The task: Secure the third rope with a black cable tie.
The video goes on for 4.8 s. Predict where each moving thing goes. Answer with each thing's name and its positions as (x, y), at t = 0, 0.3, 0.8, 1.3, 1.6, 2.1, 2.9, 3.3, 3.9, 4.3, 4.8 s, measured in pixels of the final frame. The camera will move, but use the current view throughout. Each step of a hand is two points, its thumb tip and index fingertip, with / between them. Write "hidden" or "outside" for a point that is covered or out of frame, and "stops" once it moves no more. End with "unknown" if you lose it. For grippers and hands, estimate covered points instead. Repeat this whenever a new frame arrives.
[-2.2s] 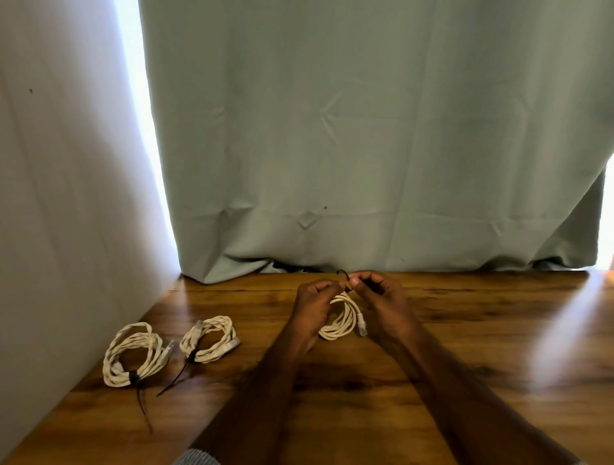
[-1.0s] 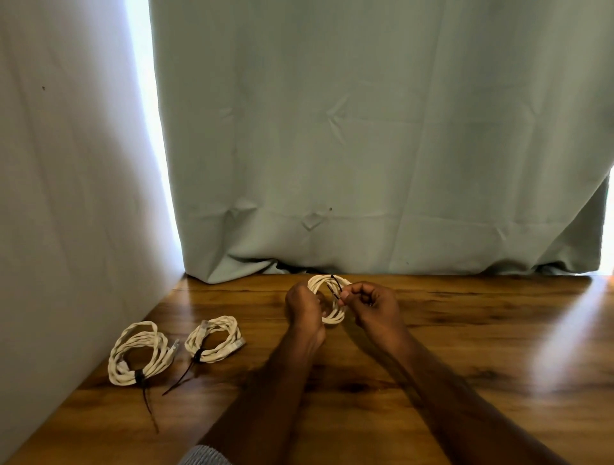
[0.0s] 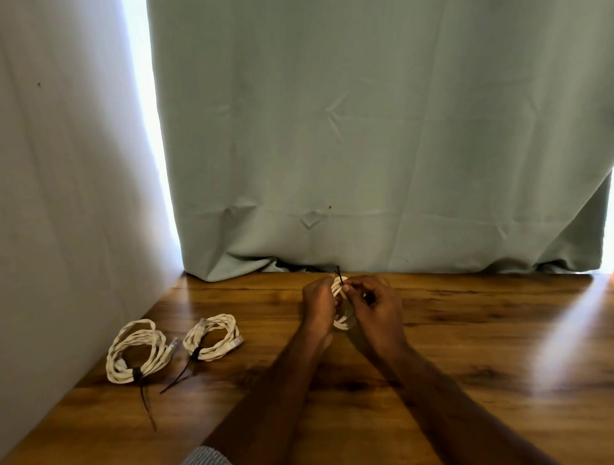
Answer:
coiled smooth white cable: (341, 303) (348, 304) (353, 313) (354, 318) (355, 320) (356, 322) (366, 325) (364, 330) (361, 325) (366, 332) (358, 328)
black cable tie: (341, 279) (341, 284) (346, 287) (345, 289) (345, 296) (352, 297) (365, 297) (364, 304) (361, 300) (369, 306) (360, 301)
left hand: (332, 280)/(345, 285) (336, 281)/(346, 285) (343, 276)/(357, 296) (341, 270)/(352, 304) (333, 270)/(347, 303) (342, 285)/(354, 302) (363, 291)/(371, 296) (363, 298)/(370, 305) (362, 292)/(370, 298) (370, 299)/(377, 305) (358, 294)/(360, 297)
right hand: (347, 288)/(343, 282) (348, 291)/(350, 273) (345, 299)/(344, 286) (345, 299)/(345, 292) (345, 299)/(345, 293) (346, 295)/(346, 291) (370, 288)/(365, 292) (363, 290)/(357, 290) (358, 301)/(347, 314) (365, 317)/(350, 315) (368, 301)/(361, 292)

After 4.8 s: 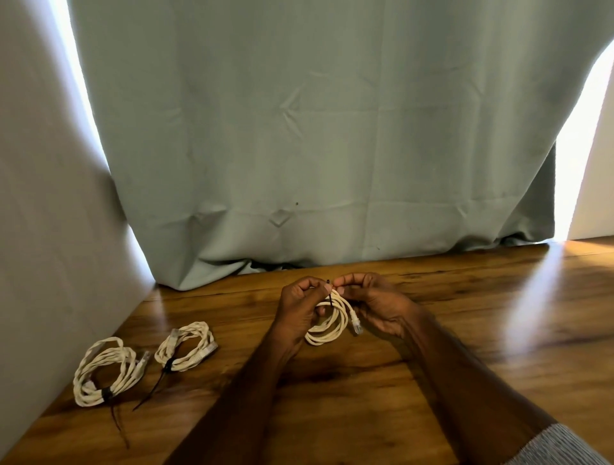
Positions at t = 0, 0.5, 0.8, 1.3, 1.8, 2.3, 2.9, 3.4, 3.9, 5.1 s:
left hand: (328, 286)/(330, 289) (329, 288)/(331, 290) (331, 289)/(332, 294) (330, 290)/(333, 293) (328, 292)/(330, 296) (332, 291)/(331, 300) (324, 288)/(328, 292) (339, 286)/(342, 289) (337, 294)/(339, 295) (324, 283)/(328, 284)
right hand: (338, 292)/(331, 284) (333, 287)/(336, 278) (331, 288)/(335, 280) (332, 289)/(335, 280) (331, 296)/(331, 282) (331, 295)/(331, 282) (333, 297)/(323, 306) (341, 311)/(329, 317) (336, 290)/(330, 298) (330, 286)/(327, 281)

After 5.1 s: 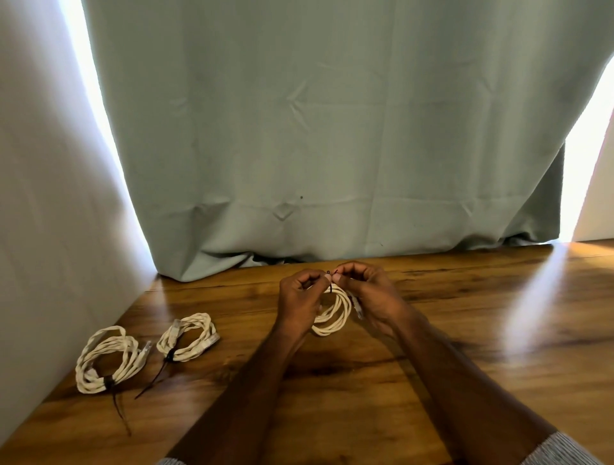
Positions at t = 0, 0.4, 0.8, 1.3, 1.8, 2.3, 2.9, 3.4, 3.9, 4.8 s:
black cable tie: (331, 284) (333, 285) (337, 288) (336, 289) (335, 290) (335, 291) (336, 287) (342, 279) (345, 276) (343, 319)
left hand: (327, 278)/(331, 279) (332, 280)/(335, 279) (335, 283)/(338, 283) (334, 283)/(336, 285) (335, 284)/(335, 287) (336, 285)/(332, 288) (336, 281)/(335, 277) (338, 276)/(342, 276) (340, 278)/(343, 275) (340, 310)/(348, 309)
right hand: (333, 280)/(331, 276) (339, 281)/(339, 277) (341, 285)/(339, 278) (340, 286)/(338, 280) (337, 284)/(336, 278) (337, 285)/(333, 277) (338, 272)/(335, 273) (345, 263)/(340, 265) (345, 260)/(341, 263) (374, 249)/(370, 251)

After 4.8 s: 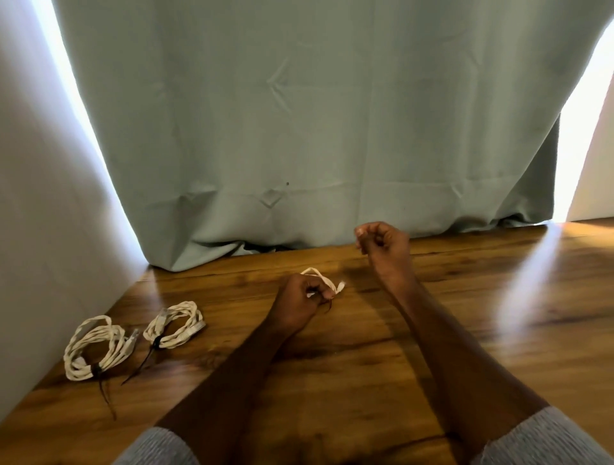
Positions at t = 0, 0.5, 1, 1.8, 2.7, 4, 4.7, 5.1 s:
coiled smooth white cable: (319, 284) (311, 287) (322, 292) (320, 299) (319, 302) (322, 304) (314, 296) (316, 296)
black cable tie: (329, 304) (322, 279) (323, 266) (325, 268) (323, 276) (328, 277) (316, 272) (315, 273)
left hand: (326, 296)/(334, 295) (317, 276)/(302, 255) (328, 281)/(320, 259) (325, 281)/(320, 268) (322, 284)/(319, 270) (330, 286)/(327, 274) (309, 273)/(312, 272) (308, 269)/(310, 274)
right hand: (359, 234)/(354, 236) (321, 275)/(314, 265) (323, 260)/(322, 255) (336, 263)/(325, 260) (328, 274)/(318, 275) (330, 278)/(329, 274) (318, 279)/(314, 265) (319, 276)/(312, 267)

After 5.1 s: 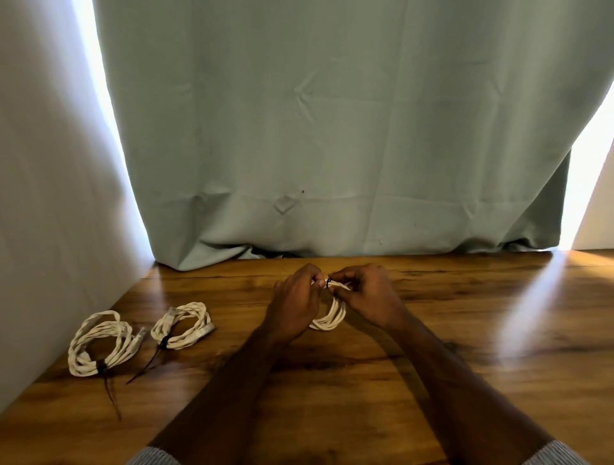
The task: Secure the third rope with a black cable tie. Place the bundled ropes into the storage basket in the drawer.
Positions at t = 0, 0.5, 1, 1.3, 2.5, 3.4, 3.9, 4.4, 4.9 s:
coiled smooth white cable: (327, 306) (325, 308) (316, 314) (296, 327) (571, 423) hidden outside outside outside
black cable tie: (327, 283) (326, 285) (317, 291) (300, 304) (609, 419) hidden hidden hidden hidden
small twisted white cable bundle: (182, 326) (182, 326) (182, 326) (230, 332) (445, 359) outside outside stops
left hand: (321, 278)/(322, 283) (319, 280)/(321, 287) (293, 282)/(292, 281) (194, 300)/(194, 293) (440, 346)/(423, 339) outside outside outside (266, 356)/(259, 379)
right hand: (332, 287)/(325, 276) (331, 288)/(328, 280) (319, 296)/(320, 285) (299, 311)/(304, 299) (588, 412)/(599, 419) unknown

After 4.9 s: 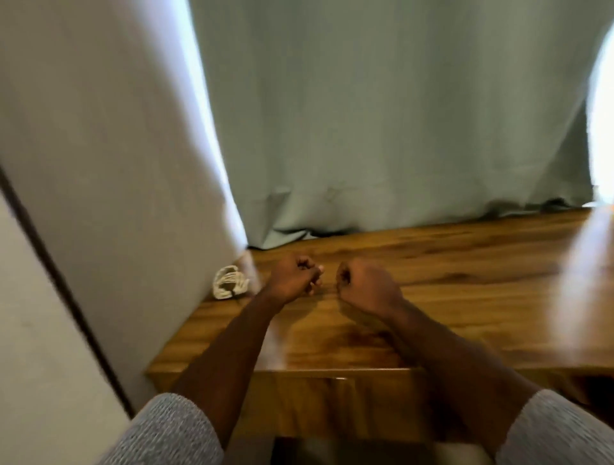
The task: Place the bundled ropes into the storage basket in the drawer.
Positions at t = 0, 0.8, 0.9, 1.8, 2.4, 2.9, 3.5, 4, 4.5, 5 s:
large twisted white cable bundle: (230, 283) (230, 286) (242, 286) (443, 279) outside outside hidden hidden hidden hidden
left hand: (319, 270)/(316, 279) (210, 296)/(210, 304) (214, 293)/(212, 304) (402, 270)/(401, 278) outside outside outside unknown
right hand: (340, 284)/(340, 283) (233, 286)/(240, 288) (250, 286)/(255, 282) (456, 274)/(469, 275) outside outside outside unknown

